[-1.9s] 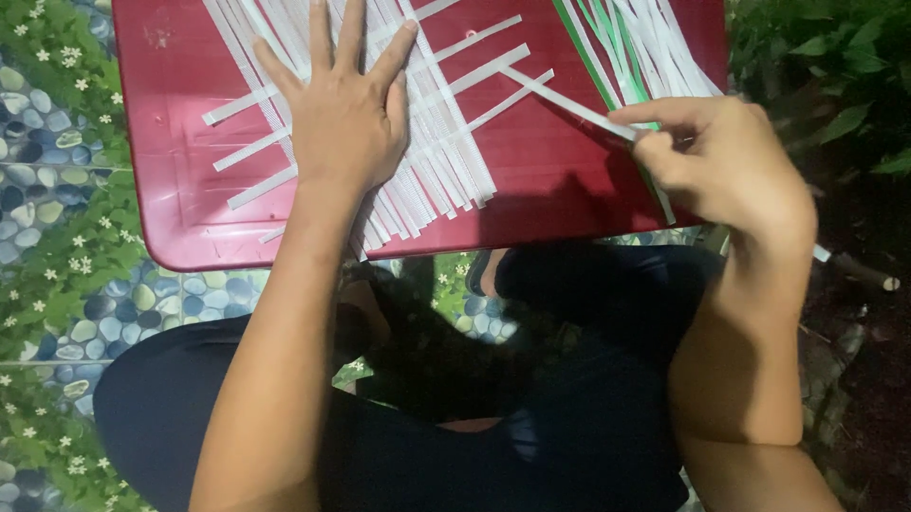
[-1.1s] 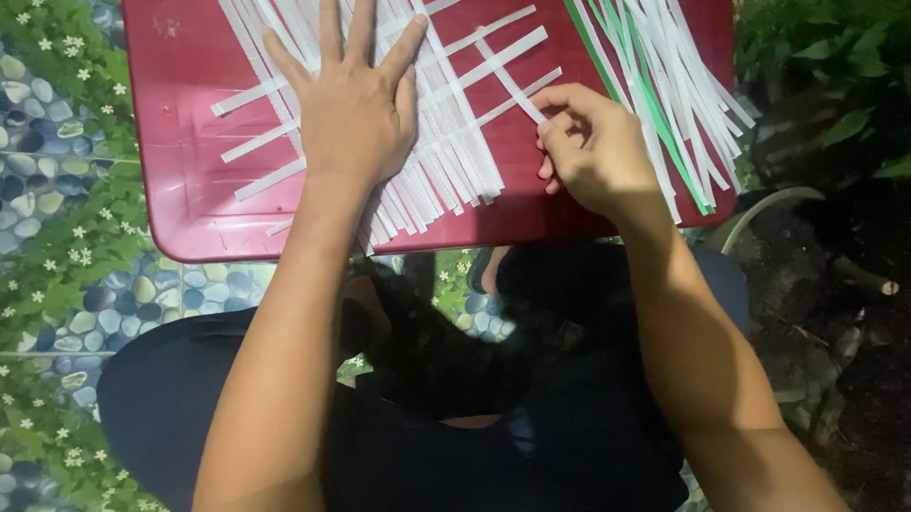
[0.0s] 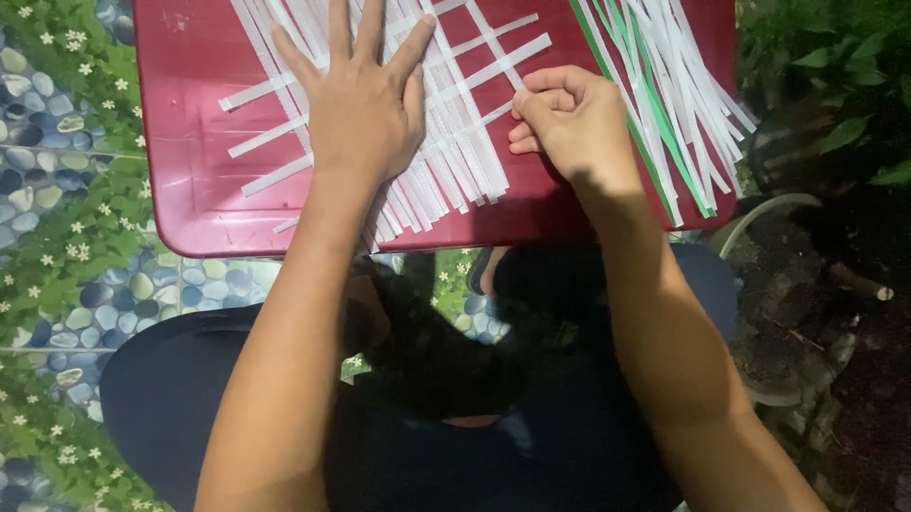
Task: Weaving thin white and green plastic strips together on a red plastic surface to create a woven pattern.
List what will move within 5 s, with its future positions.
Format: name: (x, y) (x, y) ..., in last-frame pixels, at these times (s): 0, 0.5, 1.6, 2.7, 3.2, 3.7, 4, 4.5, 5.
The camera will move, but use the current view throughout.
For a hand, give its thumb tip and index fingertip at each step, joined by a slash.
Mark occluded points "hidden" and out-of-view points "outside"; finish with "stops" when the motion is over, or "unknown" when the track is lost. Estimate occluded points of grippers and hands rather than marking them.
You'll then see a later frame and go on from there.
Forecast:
white plastic strip: (530, 102) (560, 122) (532, 99) (518, 98) (554, 86) (529, 74) (563, 47) (557, 47) (551, 54)
left hand: (418, 69)/(430, 10) (417, 70)/(431, 9) (417, 63)/outside stops
right hand: (515, 97)/(519, 90) (554, 92)/(546, 92) (528, 99)/(522, 92) (534, 126)/(525, 128) (563, 100)/(557, 105) (533, 81)/(523, 49) (574, 51)/(550, 25) (568, 40)/(542, 28) (556, 48)/(540, 43)

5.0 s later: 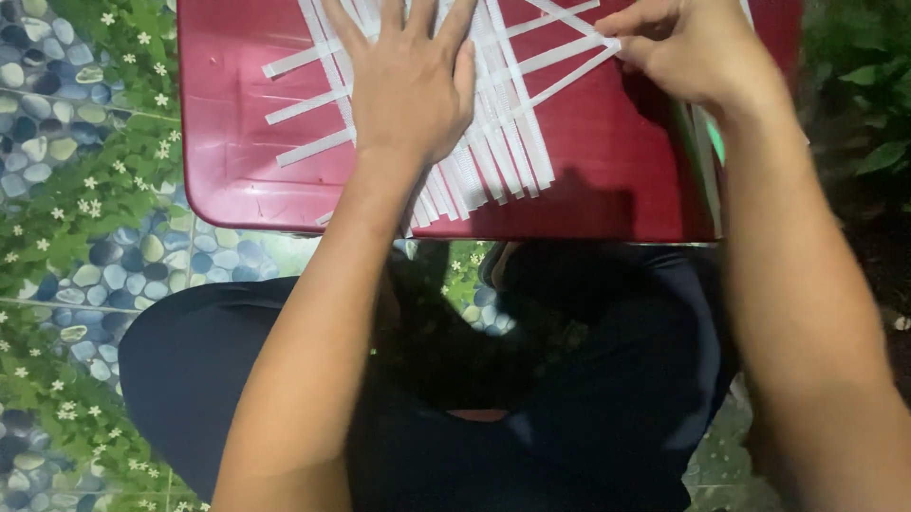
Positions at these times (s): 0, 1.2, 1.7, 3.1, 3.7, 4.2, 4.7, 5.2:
white plastic strip: (612, 44) (604, 37) (561, 51) (531, 66) (529, 62) (533, 71) stops
right hand: (618, 38)/(601, 31) (607, 34)/(628, 8) (549, 80)/(570, 65) (530, 103)/(532, 105) (510, 130)/(496, 125) (484, 191)/(456, 161) (495, 244)/(433, 186) (462, 227)/(430, 168)

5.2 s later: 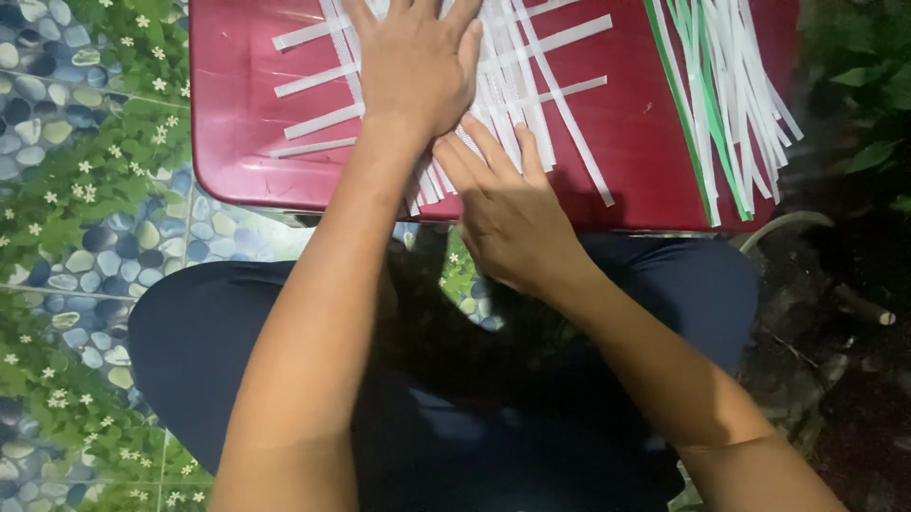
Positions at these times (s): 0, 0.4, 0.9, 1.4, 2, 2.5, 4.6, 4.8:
right hand: (467, 208)/(437, 147) (537, 132)/(531, 86) (539, 113)/(548, 70) (548, 93)/(552, 50) (572, 125)/(553, 82) (563, 120)/(560, 60) unknown

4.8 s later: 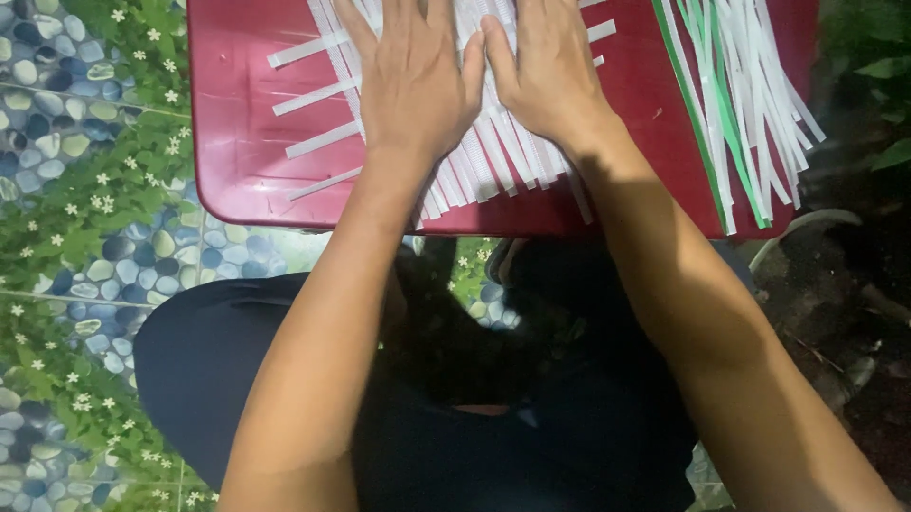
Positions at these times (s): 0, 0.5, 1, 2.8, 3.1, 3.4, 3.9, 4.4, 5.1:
left hand: (475, 32)/outside (472, 26)/outside (475, 26)/outside (399, 14)/outside (401, 39)/outside (520, 115)/(536, 86) outside (547, 66)/outside (545, 70)/outside

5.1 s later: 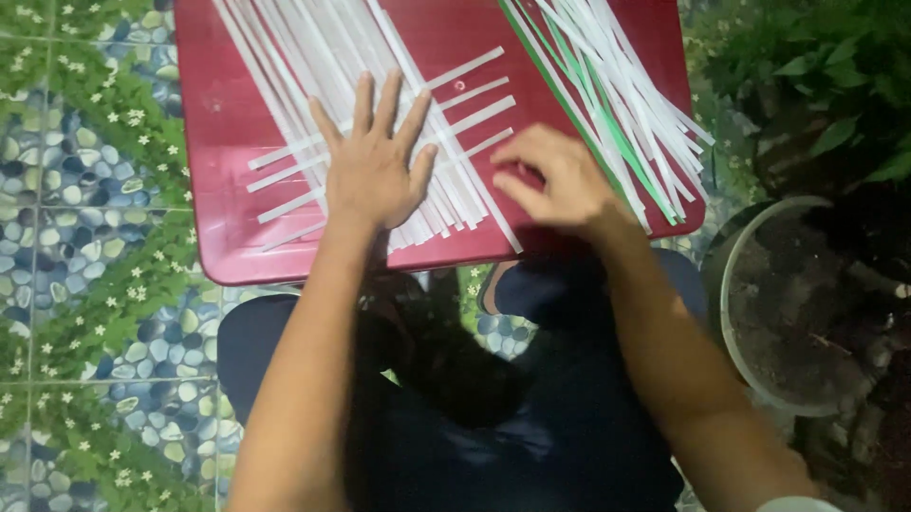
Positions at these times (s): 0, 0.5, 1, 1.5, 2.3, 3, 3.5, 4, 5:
white plastic strip: (447, 134) (428, 104) (417, 91) (406, 82) (407, 73) (403, 97) stops
white plastic strip: hidden hidden hidden hidden hidden hidden (618, 106) (600, 207) (546, 246)
left hand: (439, 142)/(431, 87) (427, 144)/(420, 87) (426, 145)/(418, 88) (428, 142)/(420, 83) (431, 142)/(422, 85) (428, 149)/(422, 94) (426, 157)/(422, 102) (430, 154)/(425, 95) (434, 154)/(428, 98)
right hand: (497, 177)/(493, 164) (471, 198)/(472, 185) (472, 182)/(472, 159) (469, 171)/(464, 158) (472, 174)/(479, 180) (582, 114)/(592, 101) (615, 113)/(613, 117) (611, 207)/(583, 197) (546, 247)/(537, 235)

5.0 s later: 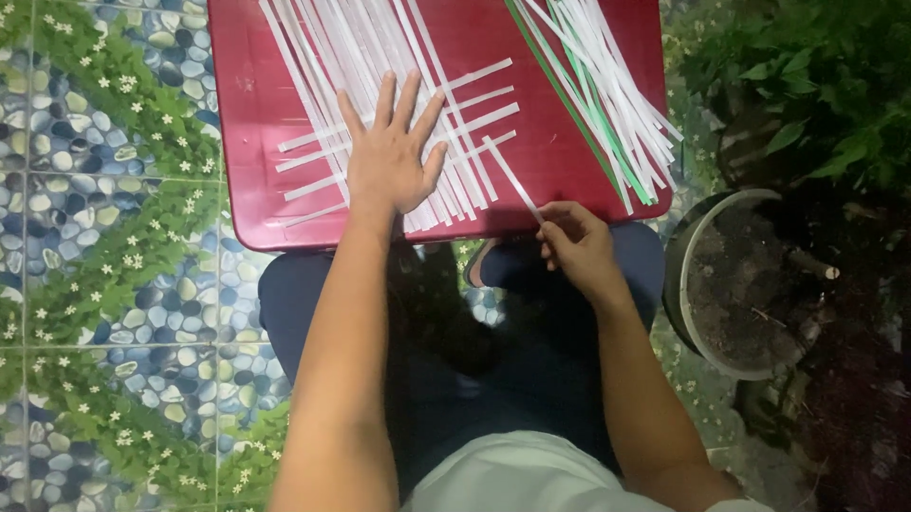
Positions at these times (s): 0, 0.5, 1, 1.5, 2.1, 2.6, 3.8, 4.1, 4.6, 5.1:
white plastic strip: (544, 225) (550, 211) (541, 204) (535, 199) (529, 191) (515, 192) (519, 189) (524, 189) (517, 193) (508, 193)
right hand: (543, 226)/(536, 215) (548, 210)/(541, 204) (541, 205)/(536, 199) (536, 202)/(526, 183) (538, 190)/(522, 175) (514, 184)/(515, 183) (485, 118)/(479, 77) (488, 121)/(468, 79) (486, 122)/(480, 84) (476, 115)/(469, 73)

